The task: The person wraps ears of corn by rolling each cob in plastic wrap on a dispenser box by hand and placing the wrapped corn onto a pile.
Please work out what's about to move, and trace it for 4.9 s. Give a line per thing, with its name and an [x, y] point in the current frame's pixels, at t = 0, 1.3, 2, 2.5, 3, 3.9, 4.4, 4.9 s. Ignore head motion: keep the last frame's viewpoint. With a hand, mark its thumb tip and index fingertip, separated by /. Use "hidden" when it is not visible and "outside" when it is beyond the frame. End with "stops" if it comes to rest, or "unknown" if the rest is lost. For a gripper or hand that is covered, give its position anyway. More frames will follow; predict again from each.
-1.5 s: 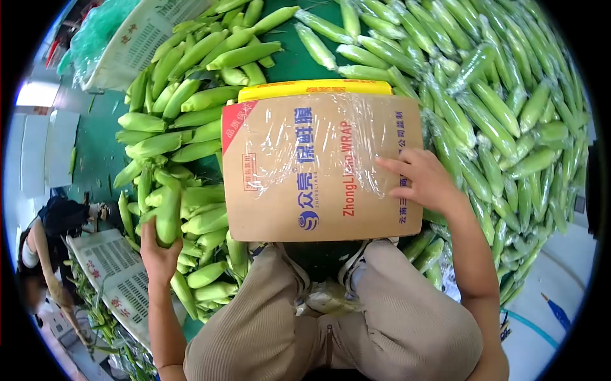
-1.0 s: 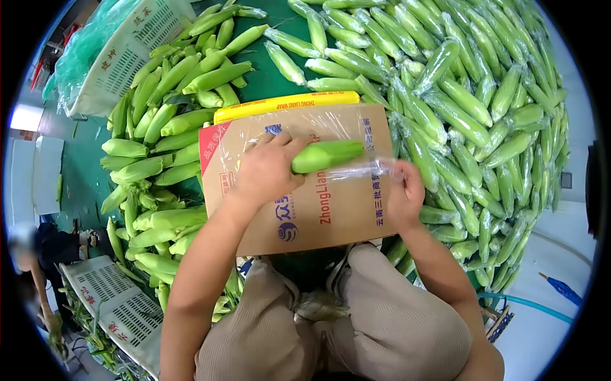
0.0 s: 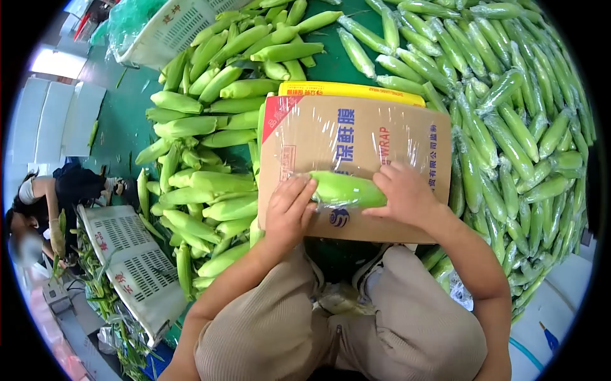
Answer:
ear of corn in green husk: [347, 190] [344, 283] [413, 177] [564, 194] hidden hidden hidden hidden
ear of corn in green husk: hidden hidden hidden [183, 197] [216, 151] [352, 135] [357, 172] [361, 145]
clear plastic wrap film: [348, 162] [348, 144] [350, 142] [350, 142] [350, 142] [345, 143] [355, 142] [351, 123]
left hand: [318, 203]/[313, 183] [325, 302]/[341, 282] [387, 231]/[396, 220] [201, 197]/[195, 187] [221, 179]/[204, 148] [294, 171]/[286, 163] [346, 182]/[335, 150] [344, 154]/[363, 126]
right hand: [370, 213]/[377, 180] [340, 198]/[331, 148] [428, 147]/[405, 137] [573, 159]/[568, 141] [428, 196]/[421, 167] [379, 163]/[389, 131] [368, 191]/[375, 146] [364, 146]/[362, 119]

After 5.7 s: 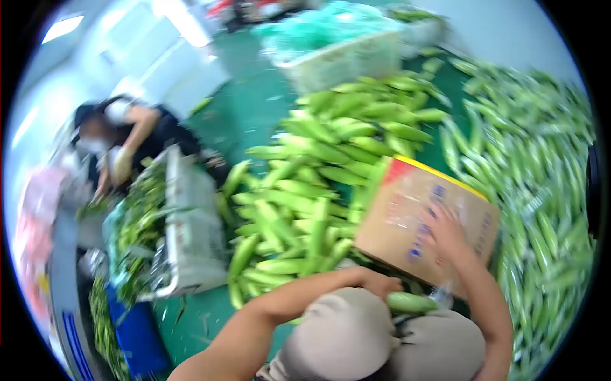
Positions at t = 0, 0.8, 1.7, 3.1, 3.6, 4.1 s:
ear of corn in green husk: [406, 302] [452, 225] [562, 280] hidden hidden hidden
ear of corn in green husk: hidden hidden [277, 266] [445, 209] [438, 207] [434, 204]
clear plastic wrap film: [430, 205] [426, 217] [426, 217] [448, 202] [438, 200] [429, 203]
left hand: [382, 310]/[397, 297] [431, 197]/[433, 189] [302, 260]/[298, 255] [438, 217]/[454, 202] [436, 222]/[444, 199] [388, 205]/[391, 200]
right hand: [424, 238]/[424, 210] [493, 200]/[489, 200] [579, 260]/[578, 259] [468, 212]/[469, 207] [440, 231]/[456, 206] [449, 231]/[455, 202]

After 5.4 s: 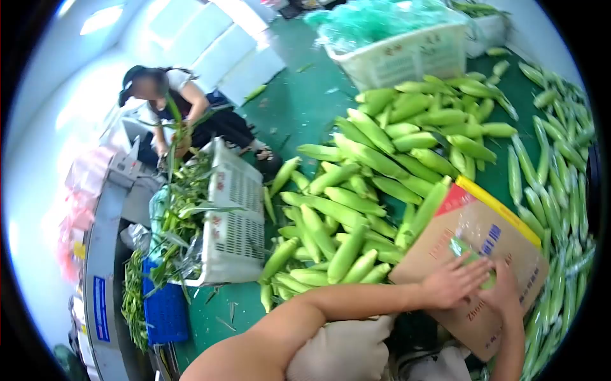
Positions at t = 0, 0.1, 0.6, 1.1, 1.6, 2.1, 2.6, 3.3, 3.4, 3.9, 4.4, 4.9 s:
ear of corn in green husk: [475, 264] [473, 264] [490, 252] [488, 276] [442, 335] [436, 325] [461, 301] [482, 291] [488, 307] hidden hidden hidden
ear of corn in green husk: [346, 253] [346, 253] [346, 253] [346, 253] [346, 253] [346, 253] [346, 253] hidden hidden hidden [354, 244] [389, 229]
left hand: [461, 299]/[484, 270] [460, 312]/[488, 270] [487, 275]/[509, 245] [471, 285]/[485, 272] [415, 335]/[427, 327] [422, 330]/[438, 314] [472, 252]/[479, 241] [492, 246]/[493, 233] [503, 300]/[510, 271] [458, 261]/[456, 263] [356, 257]/[339, 244] [382, 248]/[376, 221]
right hand: [473, 290]/[489, 268] [476, 294]/[491, 266] [495, 280]/[510, 254] [518, 255]/[524, 227] [497, 265]/[498, 242] [435, 351]/[447, 327] [471, 334]/[445, 319] [465, 324]/[497, 290] [466, 344]/[479, 301] unknown

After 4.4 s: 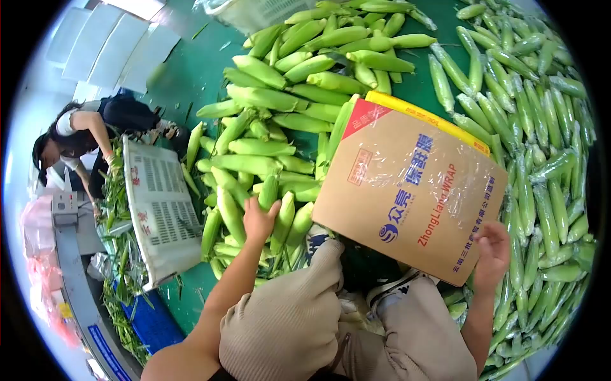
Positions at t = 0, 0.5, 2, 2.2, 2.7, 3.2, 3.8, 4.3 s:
ear of corn in green husk: [268, 192] [279, 168] [425, 149] [422, 156] [399, 213] [430, 154] [428, 199] [416, 240]
clear plastic wrap film: [415, 162] [415, 162] [405, 142] [401, 147] [413, 167] [412, 139] [425, 162] [421, 171]
left hand: [277, 205]/[257, 197] [281, 191]/[267, 164] [351, 156]/[349, 150] [355, 161]/[353, 161] [395, 230]/[399, 199] [435, 156]/[453, 125] [409, 200]/[431, 184] [406, 250]/[425, 225]
right hand: [481, 239]/[486, 227] [463, 236]/[474, 204] [448, 185]/[464, 151] [447, 191]/[461, 159] [416, 234]/[432, 201] [435, 180]/[454, 148] [438, 203]/[442, 183] [419, 194]/[423, 153]

